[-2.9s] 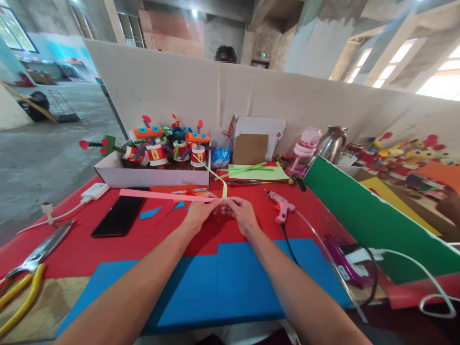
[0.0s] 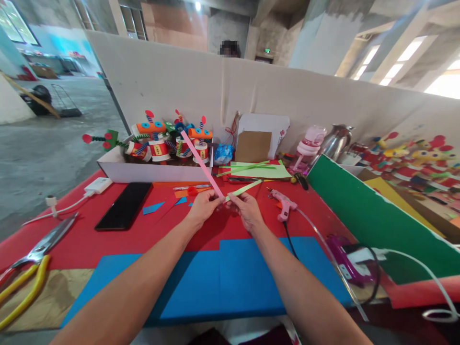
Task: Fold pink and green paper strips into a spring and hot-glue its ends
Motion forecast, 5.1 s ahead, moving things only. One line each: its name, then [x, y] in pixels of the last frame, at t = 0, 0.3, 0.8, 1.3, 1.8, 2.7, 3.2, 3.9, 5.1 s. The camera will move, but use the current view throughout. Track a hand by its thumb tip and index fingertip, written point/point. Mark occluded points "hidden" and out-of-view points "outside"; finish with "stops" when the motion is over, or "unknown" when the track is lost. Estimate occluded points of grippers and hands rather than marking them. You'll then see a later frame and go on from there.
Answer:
pink paper strip: [203, 166] [204, 163] [210, 161] [210, 161] [211, 163] [210, 163] [215, 166] [227, 162] [253, 182]
green paper strip: [245, 188] [244, 189] [244, 190] [243, 191] [245, 190] [253, 179] [261, 202] [191, 224] [199, 162]

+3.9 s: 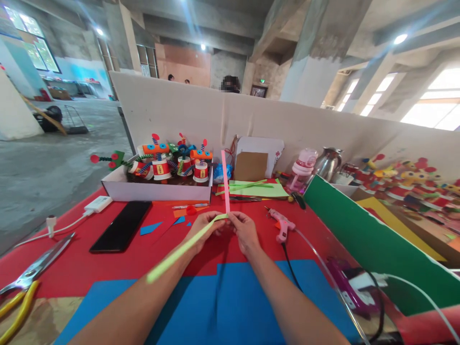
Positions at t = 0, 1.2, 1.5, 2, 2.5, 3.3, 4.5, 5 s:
pink paper strip: [226, 182] [250, 202] [260, 207] [256, 207] [260, 209] [266, 215] [174, 233] [177, 220]
green paper strip: [188, 245] [199, 182] [218, 190] [218, 194] [219, 193] [222, 202] stops
left hand: [230, 221]/[227, 220] [224, 213]/[218, 219] [223, 209]/[221, 217] [225, 211]/[221, 218] [225, 212]/[222, 218] [227, 215]/[222, 221] stops
right hand: [228, 212]/[228, 215] [220, 220]/[222, 221] [224, 215]/[226, 218] [223, 217]/[224, 220] [224, 216]/[224, 218] stops

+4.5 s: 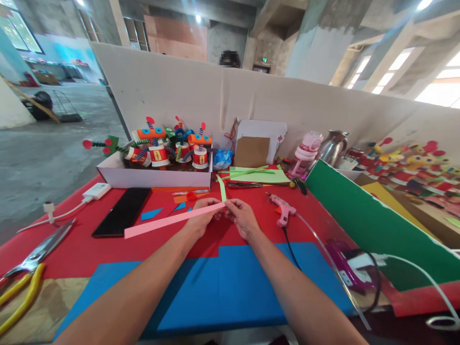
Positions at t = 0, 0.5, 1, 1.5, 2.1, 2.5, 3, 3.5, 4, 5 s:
pink paper strip: [175, 218] [177, 206] [176, 201] [179, 190] [198, 171] [205, 171] [205, 171] [212, 168] [212, 172] [226, 168]
green paper strip: [222, 187] [225, 186] [229, 188] [231, 189] [239, 192] [257, 188] [250, 196] [249, 197] [249, 199] [178, 204]
right hand: [225, 201]/[226, 204] [227, 199]/[229, 202] [226, 201]/[227, 204] [224, 204]/[227, 206] [225, 203]/[228, 204] [249, 186]/[242, 189] [221, 206]/[221, 209] [223, 203]/[224, 207] [225, 203]/[226, 205] [227, 200]/[229, 202]

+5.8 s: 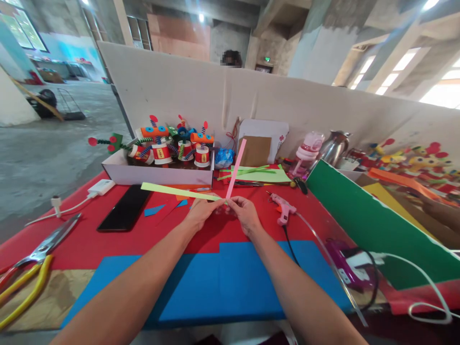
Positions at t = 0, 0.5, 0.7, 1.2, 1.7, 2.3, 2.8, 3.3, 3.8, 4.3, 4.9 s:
pink paper strip: [236, 169] [238, 169] [238, 170] [239, 171] [238, 174] [245, 179] [262, 188] [264, 190] [266, 186] [241, 200] [258, 246]
green paper strip: [182, 192] [183, 188] [184, 187] [188, 181] [188, 182] [200, 179] [218, 177] [220, 176] [205, 180] [216, 178] [175, 222]
left hand: [227, 198]/[222, 204] [228, 198]/[222, 204] [227, 199]/[222, 204] [228, 199]/[223, 205] [228, 200]/[223, 205] [227, 201]/[223, 203] [230, 200]/[226, 203] [229, 199]/[226, 201] [231, 200]/[228, 200] [230, 202]/[226, 196] [229, 201]/[227, 197]

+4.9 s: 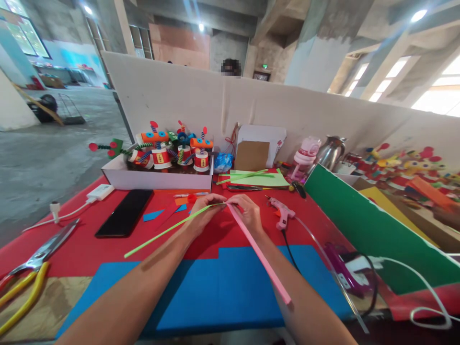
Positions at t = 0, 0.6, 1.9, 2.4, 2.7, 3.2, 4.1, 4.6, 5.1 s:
pink paper strip: [257, 251] [262, 190] [258, 193] [214, 207] [180, 223] [183, 207] [191, 190] [204, 179] [209, 176]
green paper strip: [174, 227] [195, 177] [214, 182] [214, 182] [213, 183] [218, 183] [217, 181] [218, 181] [240, 195]
left hand: [227, 205]/[226, 201] [225, 205]/[221, 207] [227, 206]/[222, 208] [225, 206]/[221, 208] [226, 208]/[223, 208] [228, 205]/[226, 204] [225, 205]/[221, 208] [227, 202]/[223, 205] [226, 205]/[222, 209]

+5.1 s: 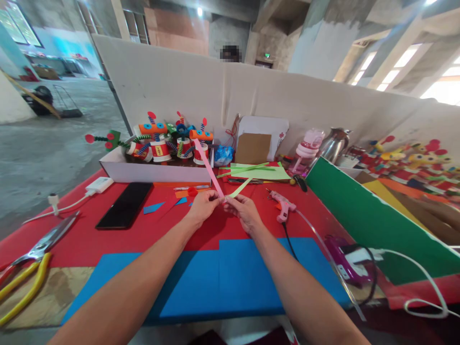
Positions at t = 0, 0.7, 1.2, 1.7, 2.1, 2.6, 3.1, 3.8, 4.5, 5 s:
pink paper strip: [209, 169] [204, 168] [213, 167] [213, 165] [216, 168] [216, 171] [218, 169] [235, 166] [240, 165] [252, 183]
green paper strip: [241, 188] [247, 189] [250, 188] [259, 183] [249, 191] [259, 194] [183, 212] [181, 199] [188, 184] [208, 170]

